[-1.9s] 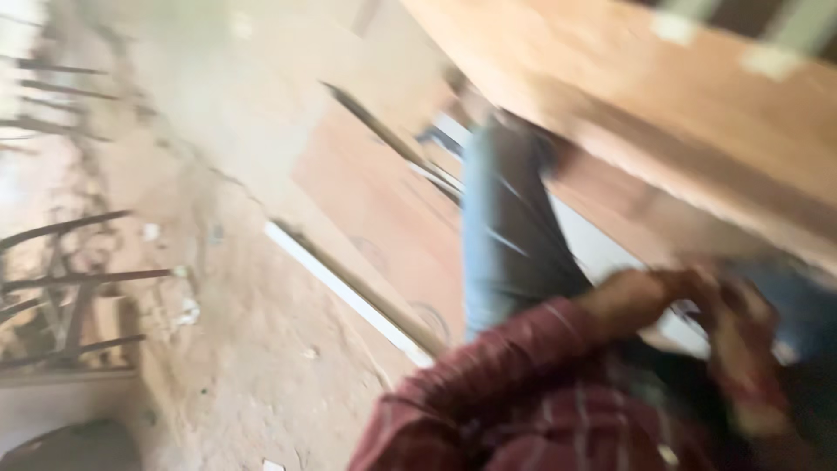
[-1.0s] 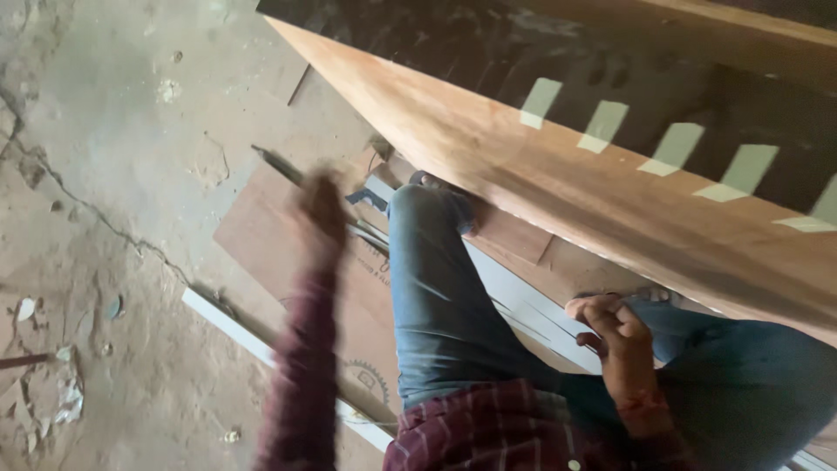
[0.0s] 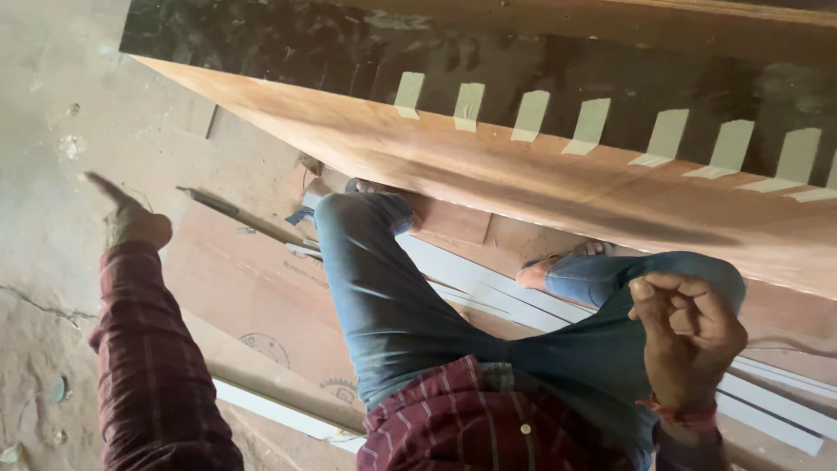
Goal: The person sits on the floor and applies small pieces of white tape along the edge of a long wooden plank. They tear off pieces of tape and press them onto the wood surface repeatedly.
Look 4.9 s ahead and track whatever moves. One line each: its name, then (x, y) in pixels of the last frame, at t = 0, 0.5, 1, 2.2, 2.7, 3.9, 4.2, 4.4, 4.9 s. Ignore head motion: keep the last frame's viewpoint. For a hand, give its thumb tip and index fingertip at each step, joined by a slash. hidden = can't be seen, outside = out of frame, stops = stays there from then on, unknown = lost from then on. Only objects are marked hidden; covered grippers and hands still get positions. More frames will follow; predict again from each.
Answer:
masking tape strip: (408, 94) (408, 94) (408, 94) hidden (414, 101) (417, 136) hidden hidden hidden
left hand: (163, 213)/(65, 150) (288, 97)/(302, 68) (406, 64)/(434, 15) (407, 84)/(423, 55) (407, 78)/(404, 73) (396, 154)/(398, 146) (438, 245)/(424, 236) (445, 138)/(441, 113) (479, 91)/(497, 60)
right hand: (638, 285)/(647, 282) (651, 152)/(659, 142) (476, 92)/(476, 67) (459, 87)/(458, 75) (468, 81)/(470, 74) (472, 73)/(472, 73) (491, 40)/(484, 37) (506, 27)/(497, 15) (517, 19)/(515, 28)

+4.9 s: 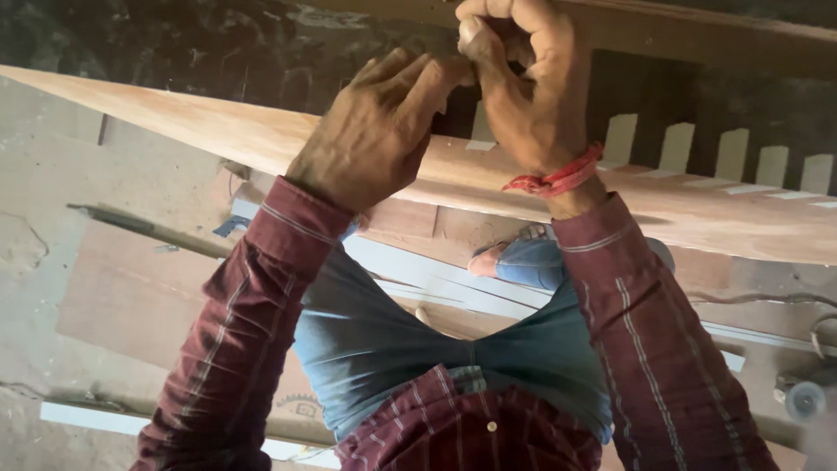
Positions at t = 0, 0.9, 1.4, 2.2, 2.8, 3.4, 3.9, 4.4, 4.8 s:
masking tape strip: (423, 107) (435, 92) (314, 49) (273, 47) (283, 46) (274, 47) (281, 49) (272, 52) (265, 54)
masking tape strip: (481, 128) (481, 128) (481, 128) (403, 105) (386, 109) (374, 112) (402, 115) (381, 134) (386, 135)
left hand: (430, 102)/(450, 69) (409, 106)/(430, 52) (325, 68)/outside (267, 41)/(230, 1) (276, 51)/(237, 10) (275, 49)/(230, 13) (277, 54)/(234, 15) (276, 51)/outside (263, 52)/(223, 27)
right hand: (467, 21)/(465, 31) (464, 33)/(467, 28) (447, 72)/(449, 61) (403, 102)/(386, 82) (393, 96)/(383, 83) (392, 106)/(386, 77) (410, 98)/(420, 98) (403, 134)/(394, 117) (396, 144)/(386, 113)

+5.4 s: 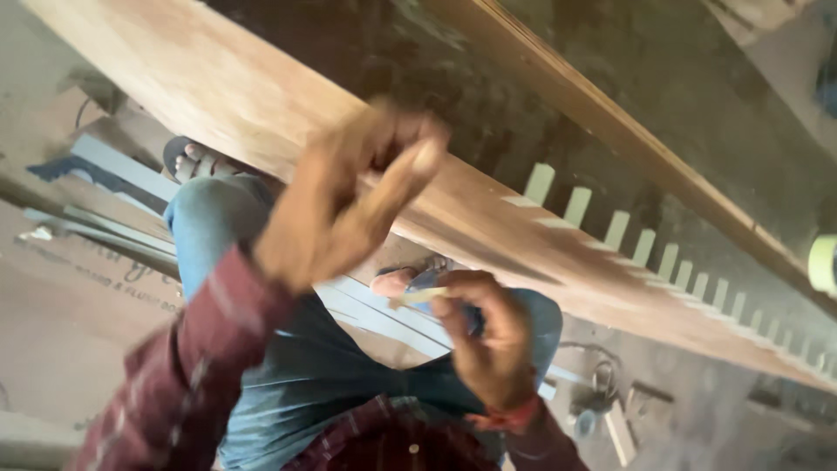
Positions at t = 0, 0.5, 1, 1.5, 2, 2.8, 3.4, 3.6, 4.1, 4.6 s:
masking tape strip: (418, 297) (485, 269) hidden hidden hidden hidden hidden hidden hidden hidden
masking tape strip: (536, 186) (536, 186) (538, 187) (542, 191) (544, 194) (549, 214) (464, 299) (567, 252) (707, 187) (659, 170)
left hand: (424, 162)/(428, 150) (488, 270)/(483, 255) (528, 60)/(509, 50) unknown
right hand: (433, 303)/(439, 294) (527, 285)/(530, 262) (558, 176)/(552, 160) (573, 186)/(566, 178) (567, 186)/(559, 169) (567, 253)/(591, 201) (480, 317)/(494, 308) (567, 266)/(592, 263) (693, 228)/(712, 194) (661, 212)/(697, 176)

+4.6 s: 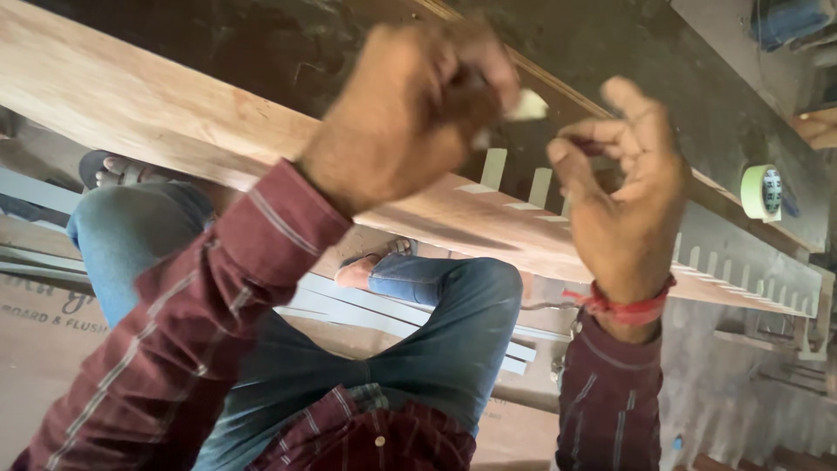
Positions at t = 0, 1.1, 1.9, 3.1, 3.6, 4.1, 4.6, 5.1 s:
masking tape strip: (526, 106) (453, 73) (446, 73) hidden hidden hidden hidden hidden
masking tape strip: (492, 170) (492, 170) (480, 182) (564, 191) hidden hidden hidden hidden
left hand: (481, 90)/(489, 97) (450, 40)/(439, 25) (440, 36)/(427, 20) (546, 200)/(553, 187) (523, 44)/(513, 65) (524, 41)/(514, 48) (536, 28)/(512, 54) (531, 22)/(486, 50)
right hand: (554, 156)/(583, 112) (517, 169)/(519, 152) (505, 190)/(510, 184) (587, 217)/(570, 205) (576, 198)/(577, 179) (560, 181)/(563, 172) (563, 188)/(570, 174) (555, 194)/(559, 191)

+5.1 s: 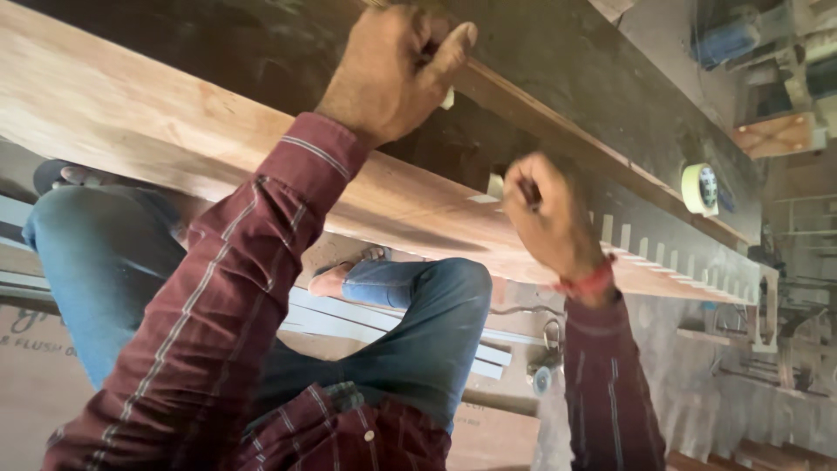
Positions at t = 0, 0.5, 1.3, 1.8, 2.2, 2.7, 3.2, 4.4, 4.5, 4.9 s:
masking tape strip: (493, 188) (488, 200) (515, 206) (535, 211) hidden hidden hidden hidden hidden hidden
masking tape strip: hidden (529, 196) (529, 196) (530, 197) (530, 199) (526, 196) (524, 194) (517, 220) (509, 223) (471, 256)
left hand: (471, 33)/(435, 58) (475, 41)/(442, 70) (498, 105)/(468, 117) (595, 175)/(570, 165) (496, 102)/(477, 87) (501, 107)/(475, 100) (499, 108)/(473, 96) (499, 101)/(466, 93) (499, 101)/(466, 93) (526, 142)/(485, 130)
right hand: (506, 190)/(510, 187) (461, 243)/(491, 227) (454, 271)/(457, 263) (581, 203)/(619, 176) (545, 201)/(549, 184) (540, 195)/(539, 187) (537, 196)/(539, 179) (525, 248)/(527, 240) (502, 251)/(505, 241) (477, 265)/(480, 257)

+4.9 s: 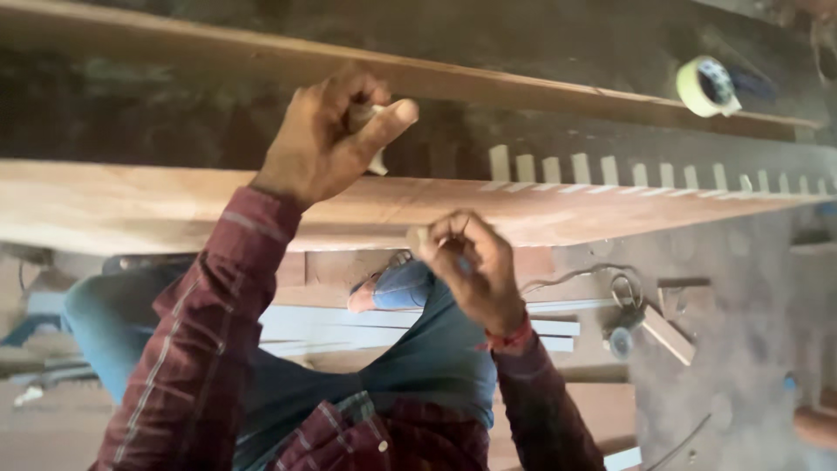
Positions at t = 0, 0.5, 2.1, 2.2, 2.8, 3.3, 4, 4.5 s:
masking tape strip: (421, 242) (439, 166) hidden hidden hidden hidden hidden hidden
masking tape strip: (498, 165) (498, 165) (498, 165) (498, 165) (498, 165) (509, 151) (514, 218) (458, 215)
left hand: (407, 114)/(376, 116) (450, 133)/(431, 134) (377, 85)/(364, 56) (370, 83)/(358, 55) (384, 91)/(373, 74) (396, 88)/(378, 79) (402, 80)/(377, 78) (433, 117)/(424, 116)
right hand: (426, 249)/(430, 240) (465, 172)/(458, 141) (378, 68)/(389, 55) unknown

